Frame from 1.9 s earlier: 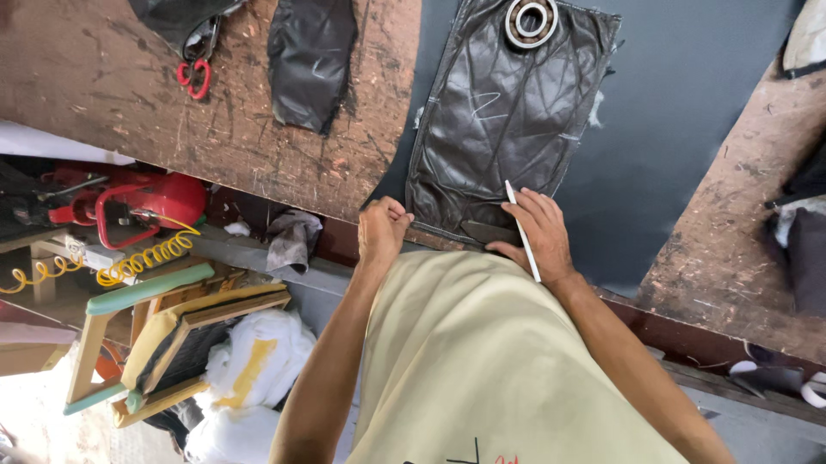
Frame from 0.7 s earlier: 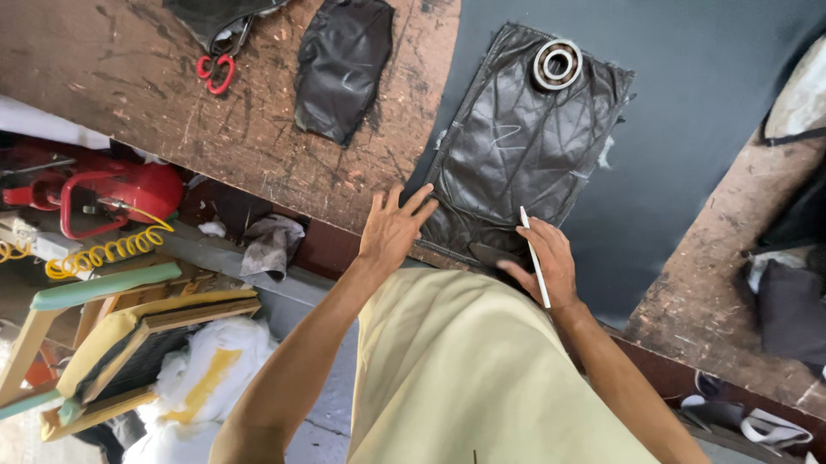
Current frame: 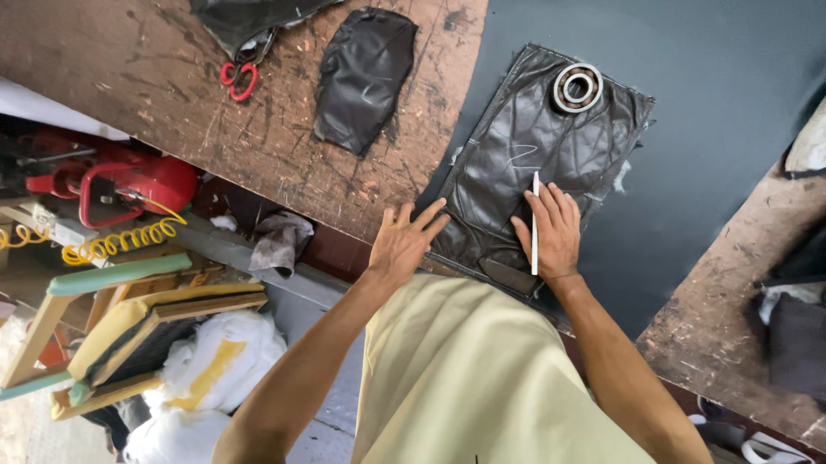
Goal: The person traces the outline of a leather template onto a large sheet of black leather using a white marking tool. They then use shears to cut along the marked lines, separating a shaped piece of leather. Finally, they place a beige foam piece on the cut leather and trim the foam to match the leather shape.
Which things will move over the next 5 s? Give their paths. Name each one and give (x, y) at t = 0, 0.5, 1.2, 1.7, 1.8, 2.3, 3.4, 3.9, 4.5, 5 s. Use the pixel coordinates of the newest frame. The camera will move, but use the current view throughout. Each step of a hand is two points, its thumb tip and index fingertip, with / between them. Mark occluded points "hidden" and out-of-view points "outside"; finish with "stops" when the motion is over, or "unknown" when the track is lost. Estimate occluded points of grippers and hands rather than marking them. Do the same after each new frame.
white marking pencil: (534, 224) (480, 228) (455, 236) (449, 253) (450, 252) (447, 266) (463, 215) (473, 222) (479, 171) (479, 175)
rectangular dark leather template: (542, 168) (512, 167) (489, 176) (491, 176) (492, 176) (499, 178) (494, 178) (499, 171) (517, 163) (504, 163)
left hand: (420, 245)/(442, 213) (420, 245)/(434, 189) (421, 249)/(429, 186) (418, 252)/(432, 191) (414, 252)/(431, 193) (424, 231)/(439, 187) (421, 234)/(440, 173) (422, 233)/(443, 176) (468, 204)/(462, 183) (477, 216)/(466, 183)
right hand: (515, 218)/(529, 192) (461, 219)/(466, 212) (437, 234)/(439, 229) (431, 252)/(433, 248) (432, 252)/(434, 249) (430, 267)/(430, 261) (446, 216)/(447, 211) (457, 220)/(455, 214) (465, 170)/(463, 148) (455, 175)/(458, 166)

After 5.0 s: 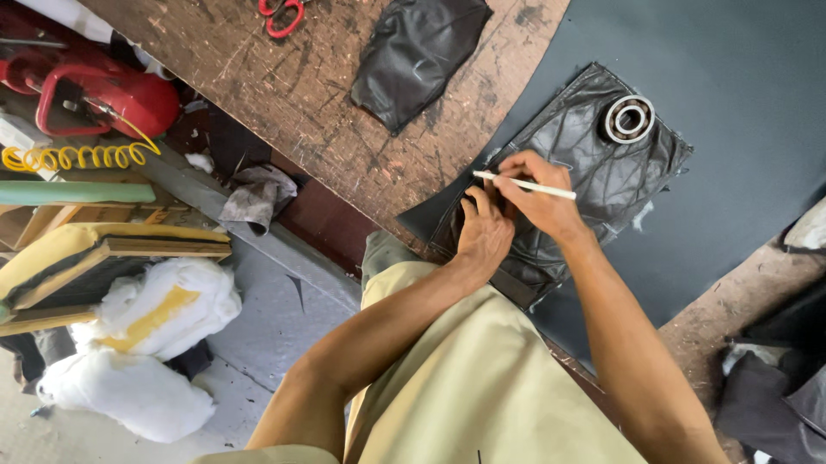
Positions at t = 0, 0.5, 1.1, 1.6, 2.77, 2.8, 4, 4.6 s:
white marking pencil: (524, 184) (504, 174) (552, 147) (573, 148) (609, 131) (615, 132) (637, 109) (612, 118)
left hand: (499, 222)/(497, 187) (501, 219)/(499, 187) (496, 220)/(506, 183) (506, 200)/(511, 165) (520, 191)/(530, 157) (525, 186)/(534, 153) (588, 137)/(600, 97) (582, 145)/(594, 100)
right hand: (500, 178)/(504, 170) (483, 183)/(489, 176) (520, 153)/(524, 147) (553, 138)/(557, 129) (595, 123)/(599, 110) (603, 123)/(610, 108) (631, 106)/(643, 85) (598, 106)/(604, 94)

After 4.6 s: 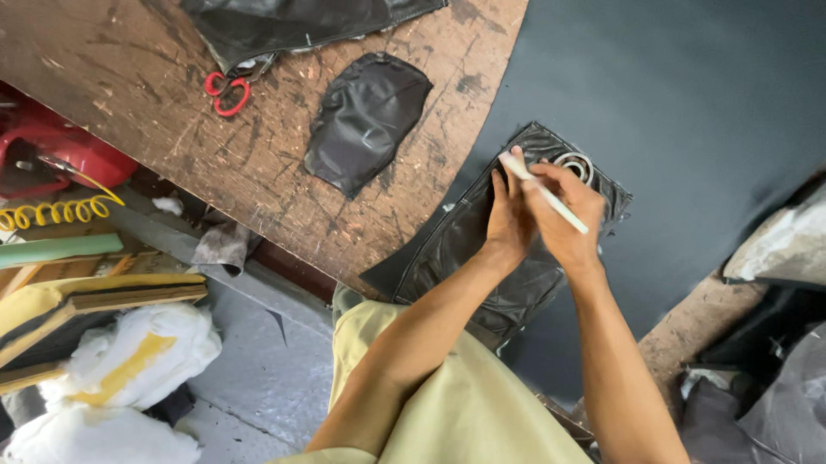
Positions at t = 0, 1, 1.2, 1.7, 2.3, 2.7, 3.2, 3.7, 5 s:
white marking pencil: (545, 193) (527, 176) (531, 169) (547, 157) (562, 153) (586, 164) (623, 218) (608, 174) (586, 154)
left hand: (529, 201)/(534, 161) (526, 202)/(531, 162) (527, 208)/(530, 169) (523, 207)/(532, 164) (526, 202)/(534, 162) (532, 197)/(543, 157) (530, 195)/(557, 135) (527, 187)/(551, 130) (532, 205)/(547, 145)
right hand: (530, 183)/(536, 172) (510, 173)/(513, 166) (519, 159)/(522, 154) (540, 146)/(542, 143) (552, 144)/(556, 142) (586, 156)/(586, 151) (620, 210)/(634, 201) (607, 163)/(612, 155) (586, 146)/(584, 143)

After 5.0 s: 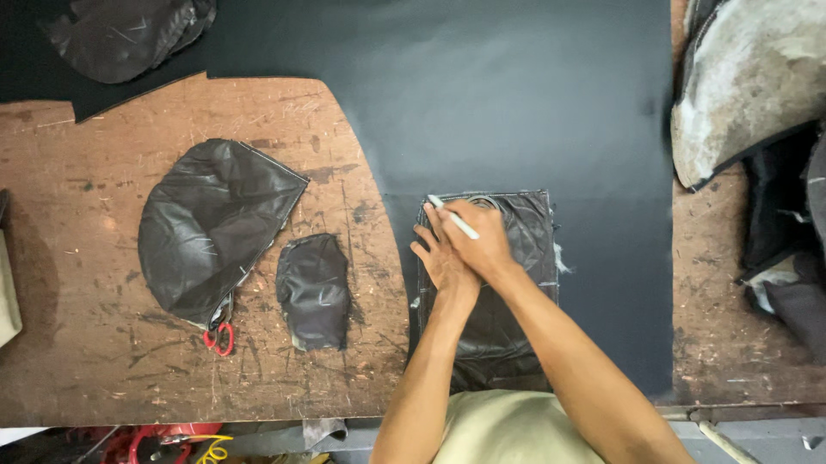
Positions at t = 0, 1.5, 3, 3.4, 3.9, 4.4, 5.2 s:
white marking pencil: (453, 217) (554, 200) (624, 336) (610, 334) (604, 332) (605, 334) (586, 346)
left hand: (469, 260)/(442, 214) (463, 265)/(436, 211) (564, 315)/(547, 301) (567, 306)/(551, 296) (564, 307)/(551, 296) (564, 308)/(551, 297) (505, 240)/(470, 204)
right hand: (446, 214)/(446, 210) (543, 196)/(542, 195) (609, 318)/(608, 308) (591, 315)/(593, 307) (586, 314)/(587, 306) (588, 315)/(589, 308) (564, 339)/(578, 323)

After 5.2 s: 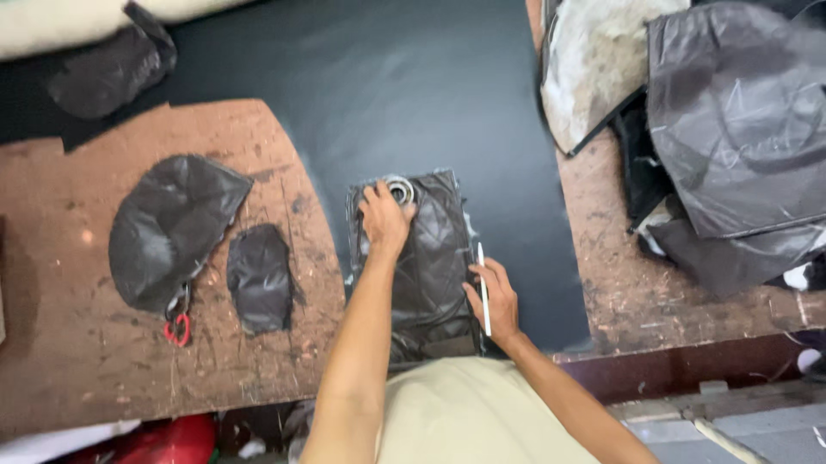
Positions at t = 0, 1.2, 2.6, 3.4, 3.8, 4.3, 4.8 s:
white marking pencil: (484, 289) (449, 348) (458, 294) (669, 285) (511, 279) (405, 270) (469, 294)
rectangular dark leather template: (418, 268) (418, 268) (411, 270) (596, 254) (572, 249) stops
metal ball bearing: (398, 192) (315, 211) stops
flat dark metal blade: (449, 347) (435, 349) (326, 270) (300, 246) (304, 251) stops
left hand: (414, 209)/(379, 181) (349, 243)/(328, 231) (304, 286)/(308, 284) (292, 270)/(283, 266) (368, 277)/(358, 261) (336, 312)/(326, 293) (380, 302)/(378, 293)
right hand: (466, 285)/(474, 268) (446, 357)/(435, 339) (448, 285)/(456, 273) (643, 278)/(668, 271) (500, 264)/(506, 259) (396, 262)/(398, 255) (468, 276)/(471, 268)

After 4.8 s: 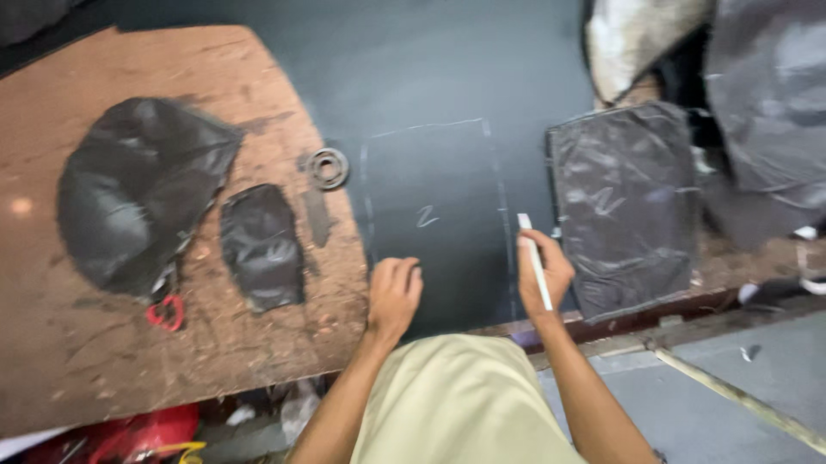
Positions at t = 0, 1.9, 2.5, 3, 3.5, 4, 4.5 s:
white marking pencil: (536, 262) (372, 256) (287, 224) (295, 227) stops
red-handled shears: (165, 303) (165, 303) (168, 279) (204, 336) (406, 296) (453, 324) (451, 299)
left hand: (418, 272)/(416, 263) (234, 391)/(234, 382) (188, 288)/(161, 292) (197, 341)/(211, 343) (378, 331)/(398, 320) (428, 357)/(450, 354) (411, 326)/(419, 312)
right hand: (523, 241)/(526, 232) (354, 297)/(361, 288) (285, 266)/(299, 246) (380, 309)/(382, 296) (413, 336)/(402, 320) (456, 379)/(451, 368) (452, 340)/(449, 327)

